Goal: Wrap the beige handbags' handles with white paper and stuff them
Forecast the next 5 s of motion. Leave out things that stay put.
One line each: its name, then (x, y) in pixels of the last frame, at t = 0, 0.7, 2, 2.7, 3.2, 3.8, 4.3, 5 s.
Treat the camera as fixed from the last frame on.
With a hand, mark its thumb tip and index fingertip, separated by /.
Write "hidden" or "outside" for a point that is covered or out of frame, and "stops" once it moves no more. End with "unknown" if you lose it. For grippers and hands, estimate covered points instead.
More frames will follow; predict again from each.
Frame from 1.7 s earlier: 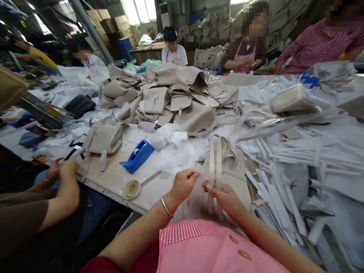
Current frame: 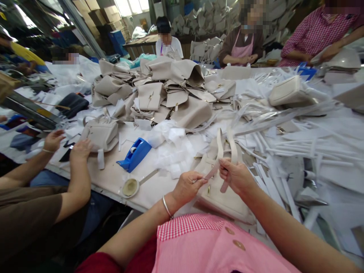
clear plastic strap sleeve: (192, 200) hidden (207, 196) (211, 194) (206, 197) (197, 200) (191, 204) (190, 199)
right hand: (218, 162)/(219, 169) (246, 148)/(235, 153) (227, 159)/(220, 158) (217, 170)/(207, 161) (220, 161)/(208, 166) (225, 162)/(214, 164) (226, 156)/(212, 158) (216, 156)/(208, 157)

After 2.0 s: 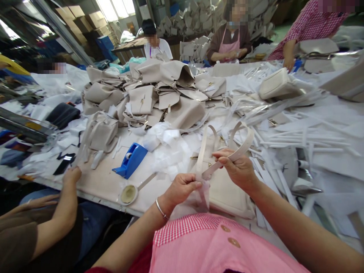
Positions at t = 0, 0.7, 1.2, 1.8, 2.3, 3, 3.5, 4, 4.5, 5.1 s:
beige handbag with straps: (225, 186) (223, 183) (224, 185) (222, 187) (224, 188) (225, 188) (227, 194) (249, 197) (247, 201) (242, 197)
clear plastic strap sleeve: (203, 196) (206, 194) (201, 198) (193, 201) (188, 205) (186, 201) (188, 211) (225, 240) (219, 228) (209, 213)
left hand: (201, 185)/(204, 186) (203, 180)/(203, 186) (204, 186)/(206, 189) (203, 184)/(204, 185) (199, 181)/(201, 186) (202, 169)/(202, 175) (203, 182)/(203, 188) (236, 192)/(231, 195) (226, 191)/(224, 193) (224, 170)/(219, 172)
right hand: (218, 157)/(212, 156) (210, 169)/(201, 160) (213, 160)/(201, 165) (217, 160)/(207, 163) (218, 154)/(206, 157) (208, 155)/(201, 157) (213, 149)/(201, 153) (232, 186)/(218, 185) (230, 169)/(222, 171) (218, 164)/(213, 166)

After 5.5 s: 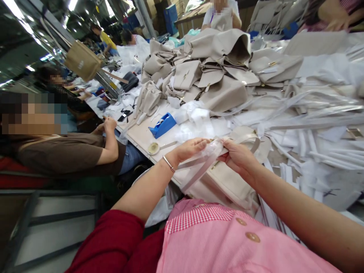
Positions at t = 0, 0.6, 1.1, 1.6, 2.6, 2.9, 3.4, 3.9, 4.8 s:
beige handbag with straps: (226, 176) (233, 178) (234, 178) (238, 174) (240, 175) (241, 175) (239, 171) stops
clear plastic strap sleeve: (196, 168) (194, 185) (199, 185) (202, 178) (207, 174) (210, 171) (212, 171) stops
left hand: (208, 147)/(211, 149) (173, 219)/(176, 211) (205, 165)/(206, 163) (218, 162)/(215, 164) (232, 152)/(228, 154) (236, 148)/(231, 150) (236, 147)/(232, 148) stops
right hand: (221, 141)/(220, 143) (221, 148)/(222, 150) (220, 154)/(217, 155) (243, 143)/(235, 147) (242, 147)/(239, 149) (240, 147)/(236, 151) (251, 141)/(243, 137) (246, 142)/(237, 138) (243, 144)/(239, 146)

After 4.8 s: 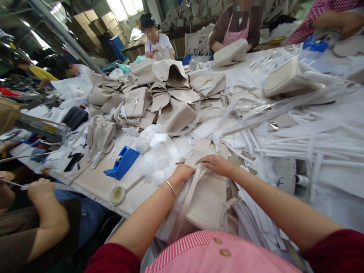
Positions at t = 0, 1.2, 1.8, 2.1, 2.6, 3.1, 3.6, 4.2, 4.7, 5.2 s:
clear plastic strap sleeve: (181, 206) (184, 208) (183, 209) (183, 209) (184, 209) (187, 205) (187, 205) (187, 205) (187, 204) (188, 199)
left hand: (198, 170)/(196, 172) (201, 163)/(201, 167) (202, 167)/(200, 165) (197, 165)/(198, 166) (197, 167)/(198, 169) (199, 171)/(199, 170) (198, 173)/(198, 170) (196, 172)/(196, 172) (198, 164)/(199, 165) (202, 160)/(202, 161)
right hand: (203, 165)/(201, 167) (207, 167)/(206, 166) (204, 175)/(206, 171) (206, 174)/(205, 175) (210, 170)/(210, 171) (213, 166)/(213, 167) stops

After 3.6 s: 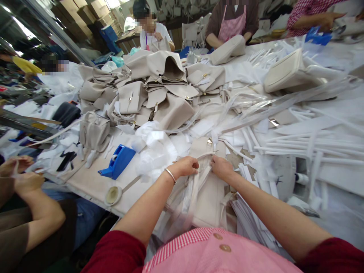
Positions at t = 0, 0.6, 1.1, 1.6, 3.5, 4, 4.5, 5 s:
beige handbag with straps: (205, 194) (205, 194) (205, 194) (205, 194) (196, 204) (196, 198) (197, 209) (189, 213)
clear plastic strap sleeve: (185, 205) (185, 205) (185, 203) (186, 199) (195, 176) (210, 145) (205, 153) (205, 153)
left hand: (196, 173)/(197, 170) (194, 172)/(194, 172) (197, 164)/(197, 164) (200, 159)/(200, 160) (205, 163)/(203, 168) (194, 151)/(188, 148) (175, 186)/(174, 191) (172, 199)/(174, 200)
right hand: (212, 163)/(213, 164) (212, 163)/(212, 163) (212, 163)/(212, 164) (211, 162)/(211, 164) (213, 130)/(208, 136) (236, 185)/(233, 182) (215, 195)/(212, 189) (172, 211)/(173, 214)

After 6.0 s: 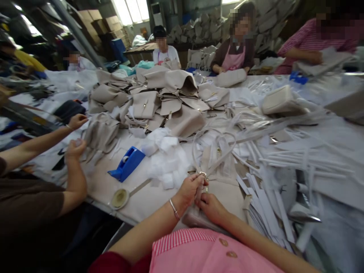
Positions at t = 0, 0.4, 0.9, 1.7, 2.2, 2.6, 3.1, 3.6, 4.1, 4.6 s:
beige handbag with straps: (217, 197) (217, 203) (214, 206) (205, 199) (205, 186) (206, 189) (213, 199) (217, 207) (213, 206) (214, 208)
white wrapping paper piece: hidden hidden hidden hidden hidden (130, 124) (196, 161) (204, 176) (199, 174) (206, 170)
left hand: (203, 177)/(204, 180) (203, 186)/(206, 180) (205, 187)/(206, 187) (163, 165)/(167, 167) (136, 136)/(136, 134) (131, 126)/(129, 123) (190, 166)/(182, 154) (197, 189)/(200, 189) (197, 176)/(195, 178) (202, 180)/(204, 179)
right hand: (196, 201)/(196, 208) (196, 202)/(199, 210) (195, 205)/(197, 212) (197, 190)/(196, 193) (196, 184)/(195, 189) (199, 178)/(194, 183) (207, 174)/(203, 178) (213, 178)/(207, 179) (207, 180)/(205, 181) (209, 181)/(204, 184)

